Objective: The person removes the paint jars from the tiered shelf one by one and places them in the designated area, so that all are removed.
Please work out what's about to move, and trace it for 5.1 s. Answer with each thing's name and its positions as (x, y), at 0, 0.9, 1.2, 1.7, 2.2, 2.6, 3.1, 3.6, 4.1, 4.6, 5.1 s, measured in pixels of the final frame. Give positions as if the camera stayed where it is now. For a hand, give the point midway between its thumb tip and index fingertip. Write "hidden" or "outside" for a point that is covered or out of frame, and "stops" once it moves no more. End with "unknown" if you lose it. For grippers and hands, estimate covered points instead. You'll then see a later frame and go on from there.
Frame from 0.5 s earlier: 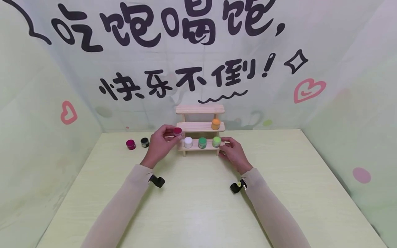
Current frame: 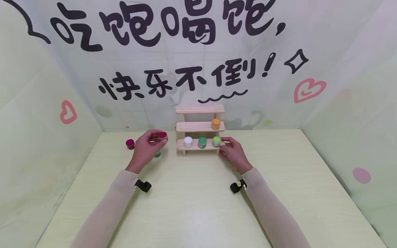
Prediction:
red paint jar: (163, 137) (142, 148) (140, 152) (141, 154) stops
left hand: (164, 136) (144, 147) (141, 152) (142, 154) (142, 153) (142, 149) (150, 142) (163, 135) (179, 128) (198, 124) (211, 123)

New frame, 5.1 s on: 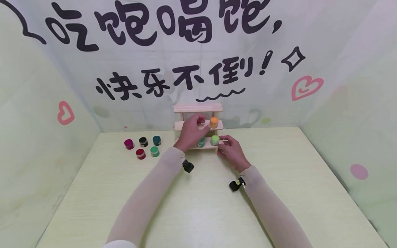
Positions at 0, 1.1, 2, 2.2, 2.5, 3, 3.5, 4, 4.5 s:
orange paint jar: (214, 123) (212, 124) (188, 131) (180, 134) (174, 138) (161, 144) (145, 149) (130, 154) (123, 155)
left hand: (209, 122) (215, 123) (190, 130) (183, 133) (176, 136) (162, 143) (147, 148) (131, 153) (124, 155)

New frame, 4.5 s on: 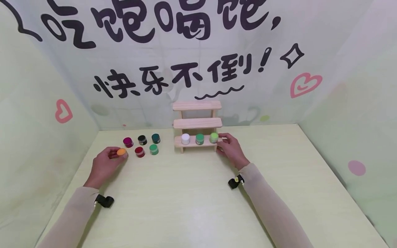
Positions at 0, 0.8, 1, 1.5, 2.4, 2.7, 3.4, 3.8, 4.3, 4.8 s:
left hand: (123, 153) (123, 152) (122, 150) (125, 146) (153, 138) (163, 137) (182, 136) (188, 138) (187, 139) (183, 142)

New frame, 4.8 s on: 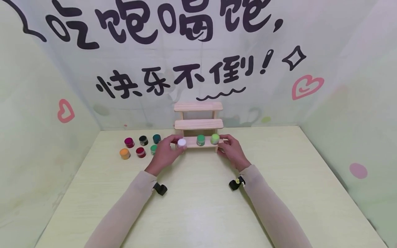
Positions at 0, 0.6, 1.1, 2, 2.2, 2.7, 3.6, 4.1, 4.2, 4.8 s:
white paint jar: (182, 144) (175, 149) (164, 158) (151, 163) (151, 163) (151, 163) hidden hidden hidden (151, 164)
left hand: (185, 143) (176, 149) (166, 158) (153, 163) (153, 163) (153, 163) (168, 149) (180, 144) (183, 142) (197, 140)

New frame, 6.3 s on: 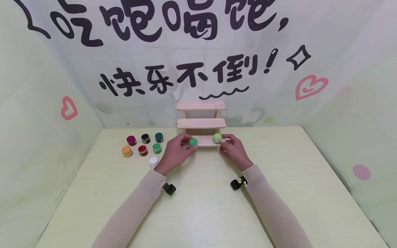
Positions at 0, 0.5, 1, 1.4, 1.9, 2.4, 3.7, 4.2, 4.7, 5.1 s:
green paint jar: (193, 143) (184, 148) (169, 150) (153, 153) (137, 157) (137, 162) stops
left hand: (196, 144) (186, 146) (170, 150) (155, 151) (138, 155) (138, 161) (139, 153) (152, 150) (169, 144) (181, 140)

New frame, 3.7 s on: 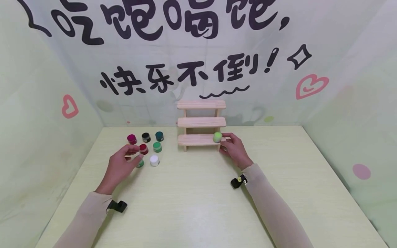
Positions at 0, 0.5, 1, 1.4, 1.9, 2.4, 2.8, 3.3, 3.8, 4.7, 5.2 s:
lime green paint jar: (217, 137) (217, 137) (217, 137) (217, 137) (217, 137) (217, 137) (218, 137) (216, 138) (208, 139) (194, 144) (178, 147)
left hand: (140, 152) (152, 149) (170, 143) (181, 139) (197, 137) (212, 136) (218, 136) (218, 137) (210, 138) (197, 143) (180, 146)

